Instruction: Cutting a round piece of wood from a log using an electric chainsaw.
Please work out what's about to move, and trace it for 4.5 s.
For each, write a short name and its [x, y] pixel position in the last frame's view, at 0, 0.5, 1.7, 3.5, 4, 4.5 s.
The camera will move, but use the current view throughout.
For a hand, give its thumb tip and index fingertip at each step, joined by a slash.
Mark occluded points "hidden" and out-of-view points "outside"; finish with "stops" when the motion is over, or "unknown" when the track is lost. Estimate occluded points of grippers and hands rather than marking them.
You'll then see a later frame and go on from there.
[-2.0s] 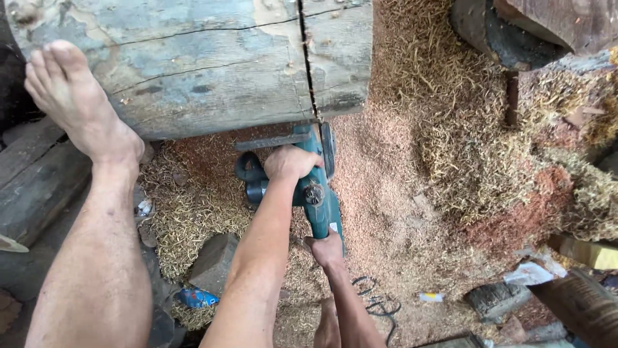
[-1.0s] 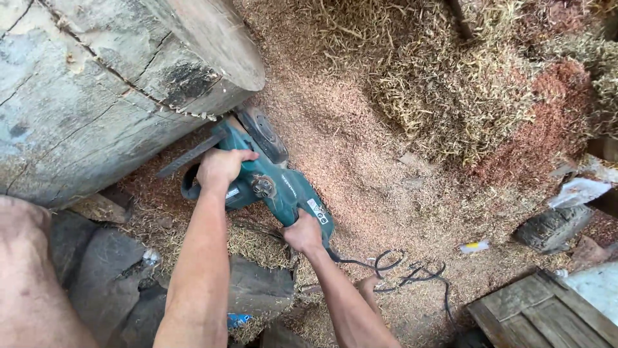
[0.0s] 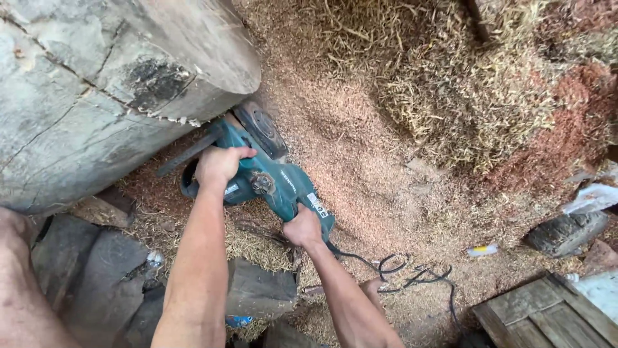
teal electric chainsaw: [259, 168] [256, 171] [250, 140] [268, 152] [265, 153] [265, 157]
left hand: [254, 152]/[226, 156] [254, 154]/[230, 159] [259, 147]/[237, 145] stops
right hand: [290, 222]/[294, 212] [290, 230]/[293, 217] [76, 134]/[89, 17] unknown

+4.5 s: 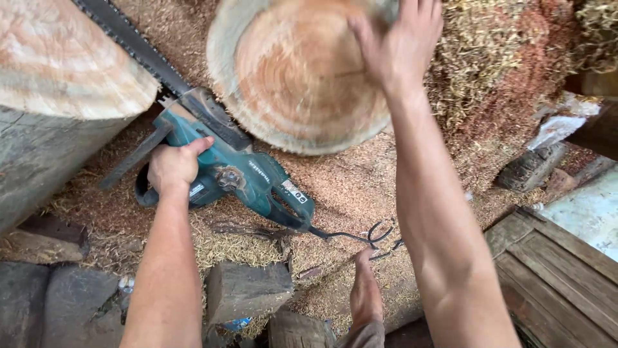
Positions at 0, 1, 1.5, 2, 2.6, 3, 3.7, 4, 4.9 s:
teal electric chainsaw: [220, 157] [205, 158] [199, 153] [200, 151] [209, 155] [218, 148] [207, 159] stops
round wood slice: hidden [341, 110] [326, 112] [344, 108] [356, 108] [355, 105] [351, 152] [379, 174] [367, 203]
left hand: [212, 140]/[184, 149] [185, 142]/[164, 138] [173, 136]/[163, 128] [156, 137]/[151, 155] [163, 140]/[161, 147] [178, 129]/[170, 148] [254, 274]/[245, 256] [316, 207]/[304, 213] [386, 271]/[332, 255]

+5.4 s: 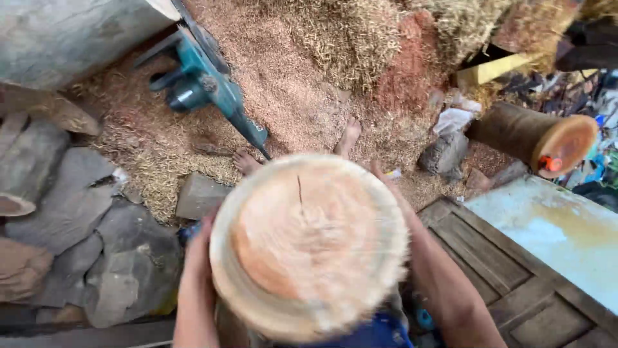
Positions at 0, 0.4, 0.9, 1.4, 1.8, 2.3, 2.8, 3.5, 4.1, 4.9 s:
round wood slice: [308, 246] [276, 242] [339, 290] [340, 330] [159, 225] [106, 177] [152, 197] [214, 209] [306, 268] [318, 233]
left hand: [207, 215]/[226, 207] [189, 212]/[205, 189] [333, 245]/[326, 240] [376, 299]/[369, 290] [208, 165]/[196, 165] [162, 133]/[164, 129] [185, 142]/[194, 143] [246, 167]/[247, 163] [310, 221]/[314, 217] [342, 179]/[332, 190]
right hand: [377, 149]/[355, 150] [376, 194]/[356, 185] [398, 301]/[382, 291] outside/[345, 344] [201, 277]/[195, 264] [139, 239]/[140, 226] [183, 246]/[187, 239] [232, 254]/[232, 246] [332, 308]/[325, 294] [336, 273]/[328, 258]

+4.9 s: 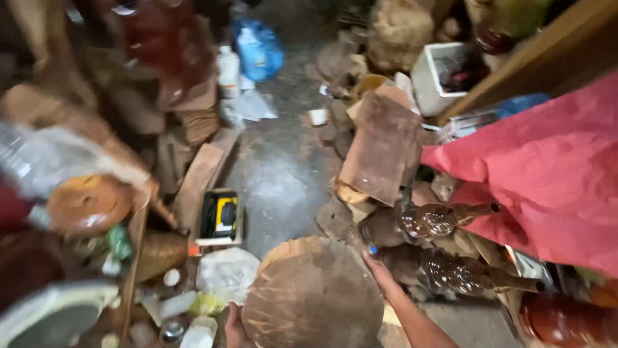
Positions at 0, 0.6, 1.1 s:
round wood slice: [312, 295] [277, 193] [286, 129]
left hand: [231, 294]/[256, 289] [203, 195]/[221, 196] [241, 148]/[236, 139]
right hand: [361, 245]/[349, 253] [343, 164]/[336, 174] [331, 91]/[329, 105]

